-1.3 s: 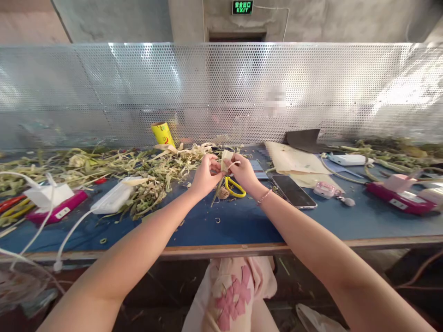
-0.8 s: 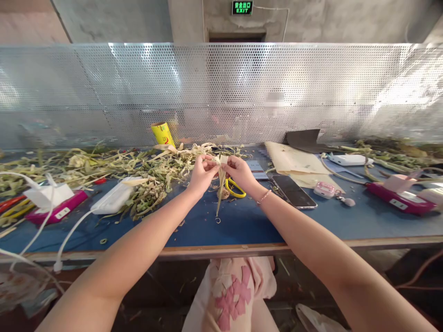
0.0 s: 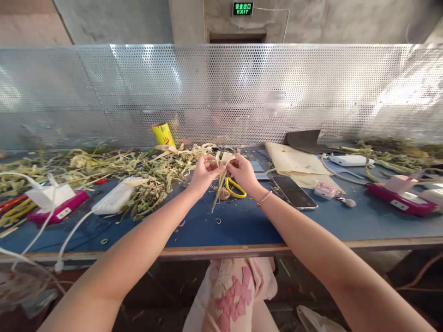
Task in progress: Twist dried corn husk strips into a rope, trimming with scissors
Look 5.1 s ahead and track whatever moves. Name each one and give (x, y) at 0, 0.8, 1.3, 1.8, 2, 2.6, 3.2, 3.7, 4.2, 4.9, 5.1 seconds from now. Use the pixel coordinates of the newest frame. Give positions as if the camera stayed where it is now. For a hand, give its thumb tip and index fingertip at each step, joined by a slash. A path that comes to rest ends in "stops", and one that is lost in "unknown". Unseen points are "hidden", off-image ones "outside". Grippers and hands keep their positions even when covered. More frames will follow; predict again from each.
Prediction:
left hand: (225, 167)/(212, 160) (220, 164)/(210, 159) (215, 161)/(204, 159) (218, 165)/(207, 161) (215, 166)/(205, 162) (222, 168)/(210, 161) (218, 172)/(210, 160) (219, 170)/(210, 161) (220, 166)/(208, 161) stops
right hand: (223, 163)/(228, 165) (221, 167)/(228, 173) (215, 174)/(221, 177) (220, 169)/(224, 175) (220, 169)/(222, 174) (220, 171)/(223, 176) (222, 169)/(225, 175) (221, 167)/(224, 169) (221, 166)/(224, 168) (222, 165)/(224, 166) (220, 168)/(222, 167)

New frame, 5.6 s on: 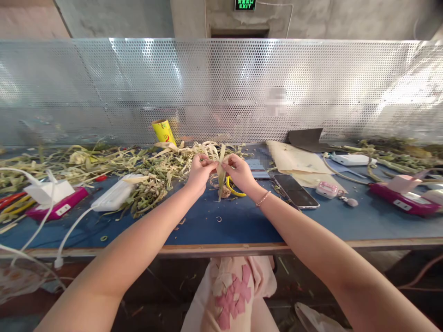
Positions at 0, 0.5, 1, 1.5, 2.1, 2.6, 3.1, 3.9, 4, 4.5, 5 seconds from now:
pale corn husk strip bundle: (221, 164) (221, 166) (218, 163) (220, 162) (220, 159) (220, 157) (221, 162) (219, 159) (219, 159) (223, 153) (213, 155)

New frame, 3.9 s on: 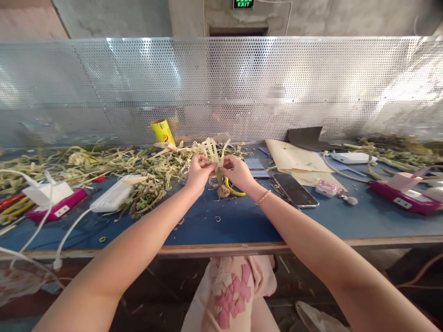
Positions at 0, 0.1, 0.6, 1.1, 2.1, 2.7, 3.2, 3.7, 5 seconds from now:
pale corn husk strip bundle: (217, 159) (218, 159) (222, 152) (212, 154) (208, 152) (207, 150) (194, 147) (205, 148) (233, 152)
thin brown twine strand: hidden hidden (214, 182) (214, 182) (214, 182) (214, 182) (211, 184) (209, 178) (218, 171)
left hand: (217, 164)/(205, 159) (217, 164)/(204, 159) (219, 163)/(206, 157) (222, 164)/(207, 160) (216, 160)/(203, 158) (219, 160)/(204, 157) (204, 154)/(189, 154) (206, 155)/(190, 155) (222, 164)/(211, 160)
right hand: (221, 169)/(220, 164) (221, 169)/(220, 165) (222, 164)/(220, 162) (221, 165)/(222, 164) (219, 165)/(218, 174) (218, 165)/(220, 176) (210, 188)/(210, 185) (212, 179)/(210, 182) (222, 163)/(217, 160)

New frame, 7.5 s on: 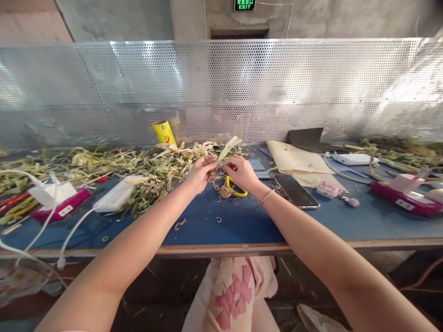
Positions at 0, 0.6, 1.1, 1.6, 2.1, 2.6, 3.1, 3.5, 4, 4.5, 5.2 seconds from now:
pale corn husk strip bundle: (226, 151) (223, 150) (226, 150) (229, 151) (229, 150) (229, 150) (229, 149) (230, 148) (229, 149) (228, 148) (224, 161)
left hand: (219, 164)/(214, 159) (218, 163)/(211, 160) (220, 164)/(214, 163) (221, 166)/(216, 164) (223, 168)/(217, 163) (222, 166)/(216, 163) (224, 167)/(218, 164) (225, 169)/(220, 166) (225, 169)/(219, 166) (222, 166)/(215, 161) (224, 163)/(215, 160)

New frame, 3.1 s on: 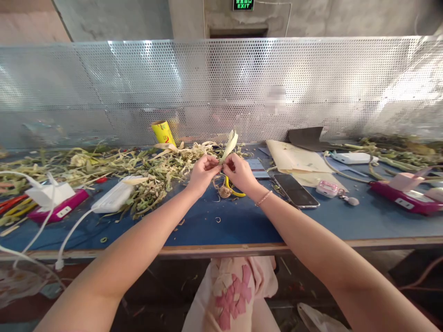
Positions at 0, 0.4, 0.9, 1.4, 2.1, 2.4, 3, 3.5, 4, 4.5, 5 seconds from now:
pale corn husk strip bundle: (228, 148) (229, 148) (228, 149) (227, 148) (223, 160) (220, 162) (231, 154) (228, 150) (210, 146) (201, 150) (217, 151)
thin brown twine strand: (220, 172) (221, 172) (221, 172) (220, 171) (220, 170) (219, 171) (216, 170) (218, 168) (214, 170) (209, 173) (210, 173)
left hand: (223, 167)/(217, 164) (224, 169)/(219, 166) (224, 169)/(218, 166) (221, 166)/(214, 161) (223, 163)/(214, 160) (221, 161)/(211, 160) (216, 157)/(208, 158) (216, 158)/(207, 159) (212, 157)/(204, 159) (209, 161)/(202, 160) (206, 158)/(198, 161)
right hand: (225, 166)/(228, 167) (226, 166)/(229, 164) (225, 166)/(226, 168) (222, 163)/(224, 163) (223, 165)/(219, 166) (222, 166)/(218, 167) (216, 166)/(218, 166) (222, 164)/(224, 169) (219, 167)/(218, 174) (213, 173)/(211, 177) (213, 174)/(216, 180)

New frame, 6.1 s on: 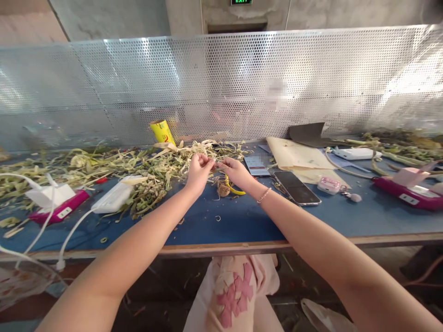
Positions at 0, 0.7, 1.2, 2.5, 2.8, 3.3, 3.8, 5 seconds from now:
pale corn husk strip bundle: (215, 161) (218, 167) (223, 157) (216, 177) (216, 173) (222, 169) stops
thin brown twine strand: (216, 170) (216, 175) (218, 175) hidden hidden (222, 177) stops
left hand: (217, 160)/(205, 160) (218, 160)/(210, 160) (220, 160)/(210, 158) (205, 156)/(203, 152) (206, 156)/(203, 157) (219, 171)/(216, 167) (223, 175)/(216, 171) (220, 179)/(220, 174)
right hand: (217, 163)/(220, 170) (212, 171)/(218, 175) (214, 166)/(220, 170) (213, 191)/(215, 195) (218, 176)/(221, 181) (225, 168)/(227, 172) stops

